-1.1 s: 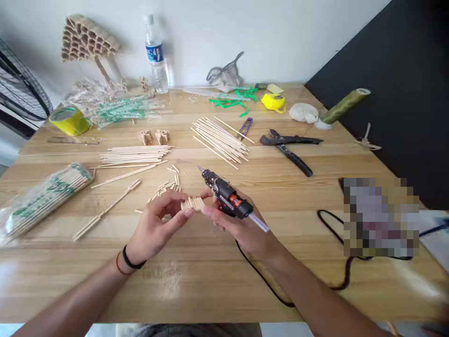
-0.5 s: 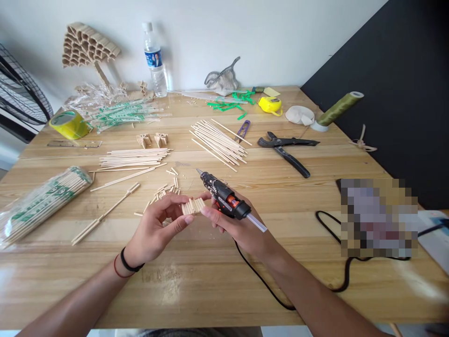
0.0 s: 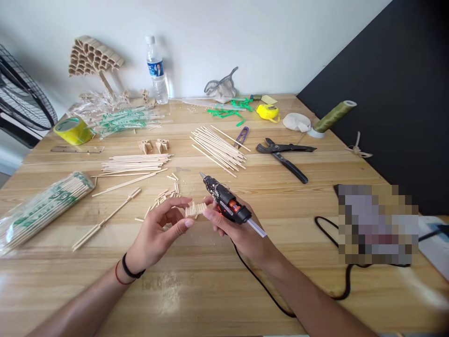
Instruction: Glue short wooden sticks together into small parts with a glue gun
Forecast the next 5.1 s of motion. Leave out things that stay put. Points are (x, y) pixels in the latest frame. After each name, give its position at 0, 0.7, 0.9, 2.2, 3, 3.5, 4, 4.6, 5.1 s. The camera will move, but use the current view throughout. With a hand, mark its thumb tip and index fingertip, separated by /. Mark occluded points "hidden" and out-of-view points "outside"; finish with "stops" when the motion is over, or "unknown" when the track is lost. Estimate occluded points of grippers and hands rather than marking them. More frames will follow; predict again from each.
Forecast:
black hot glue gun: (227, 200) (230, 202) (232, 199) (224, 202) (223, 205) (225, 206) (223, 207) (221, 208) (217, 209)
small panel of glued short wooden sticks: (196, 210) (197, 212) (199, 212) (192, 214) (196, 219) stops
left hand: (193, 219)/(192, 203) (189, 215)/(188, 217) (193, 218)/(190, 220) (192, 220)/(188, 213) (198, 228)/(197, 213) (197, 227)/(197, 212) (200, 230)/(197, 217) (202, 231)/(198, 221) (203, 230)/(200, 223)
right hand: (205, 209)/(208, 207) (203, 210)/(211, 208) (204, 211)/(215, 209) (201, 215)/(203, 211) (202, 219)/(209, 217) (202, 218)/(209, 217) (204, 216)/(209, 220) stops

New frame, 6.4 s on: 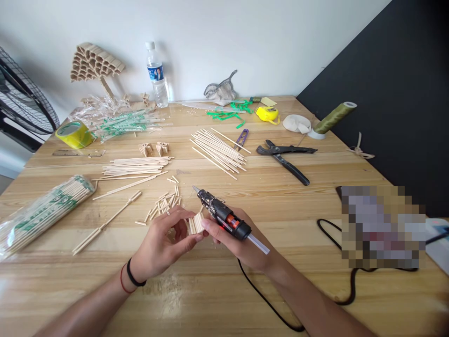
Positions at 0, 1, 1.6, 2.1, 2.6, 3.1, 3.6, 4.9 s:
small panel of glued short wooden sticks: (196, 224) (196, 224) (205, 247) (207, 269) (204, 260) (204, 258) stops
left hand: (201, 234)/(199, 221) (199, 232)/(199, 223) (205, 261)/(208, 242) (205, 286)/(207, 265) (203, 275)/(208, 255) (202, 274)/(213, 248) (205, 271)/(205, 256) (203, 272)/(212, 245)
right hand: (202, 220)/(217, 234) (203, 218)/(218, 233) (204, 215)/(221, 230) (196, 241)/(210, 245) (199, 234)/(212, 240) (202, 234)/(216, 238) (198, 235)/(209, 238) (203, 236)/(214, 237)

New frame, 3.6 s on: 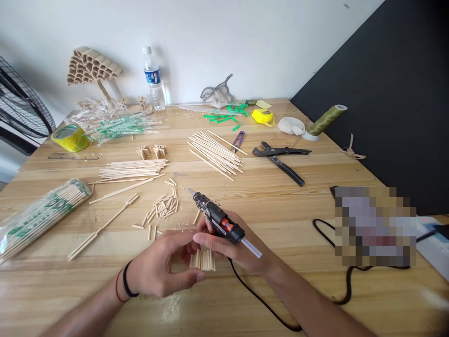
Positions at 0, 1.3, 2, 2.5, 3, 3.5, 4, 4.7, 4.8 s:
left hand: (203, 274)/(203, 259) (200, 275)/(210, 247) (201, 274)/(209, 244) (200, 273)/(205, 253) (200, 271)/(203, 253) (200, 275)/(202, 255) (199, 269)/(205, 249) (200, 272)/(202, 254) (200, 272)/(201, 256)

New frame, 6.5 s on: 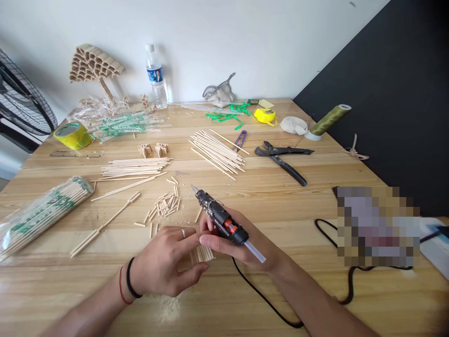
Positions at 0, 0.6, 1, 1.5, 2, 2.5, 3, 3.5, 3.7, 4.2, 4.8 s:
black hot glue gun: (222, 218) (219, 223) (226, 220) (226, 194) (210, 199) stops
small panel of glued short wooden sticks: (202, 254) (202, 258) (202, 256) (202, 247) (190, 238) stops
left hand: (201, 261)/(205, 251) (203, 262)/(205, 258) (204, 267)/(213, 250) (201, 254)/(210, 244) (195, 244)/(185, 265) (199, 251)/(194, 269) (200, 256)/(181, 271) (201, 260)/(179, 274) (200, 258)/(178, 272) (202, 258)/(182, 275) (205, 261)/(216, 258)
right hand: (200, 242)/(212, 237) (193, 252)/(210, 242) (203, 239)/(217, 240) (223, 206)/(227, 205) (215, 208)/(212, 208) (199, 239)/(195, 241) (200, 239)/(201, 247) (201, 238)/(204, 244) (200, 243)/(200, 248) (203, 240)/(202, 250) (222, 220)/(226, 235)

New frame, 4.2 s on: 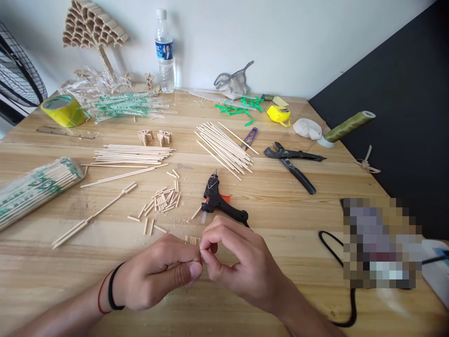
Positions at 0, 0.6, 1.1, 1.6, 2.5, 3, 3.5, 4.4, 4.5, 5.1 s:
left hand: (203, 267)/(178, 283) (205, 268)/(217, 266) (201, 266)/(230, 255) (193, 258)/(222, 254) (193, 259)/(226, 252) (194, 257)/(226, 250) (194, 258)/(225, 253) (194, 258)/(216, 264) (193, 256)/(211, 264) (195, 255)/(207, 265)
right hand: (205, 246)/(205, 258) (230, 226)/(233, 243) (217, 222)/(215, 230) (204, 250)/(198, 253) (204, 257)/(201, 253) (210, 260)/(201, 253) (211, 258)/(199, 252) (207, 252)/(200, 254) (208, 250)/(198, 248) (205, 247)/(199, 250)

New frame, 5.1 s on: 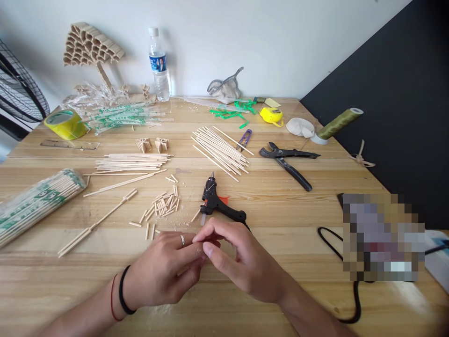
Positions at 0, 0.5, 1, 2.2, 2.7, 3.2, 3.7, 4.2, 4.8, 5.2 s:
right hand: (204, 247)/(198, 250) (201, 246)/(198, 252) (203, 246)/(199, 252) (204, 245)/(199, 252) (204, 244)/(199, 253) (203, 242)/(198, 251) (202, 240)/(196, 250) stops

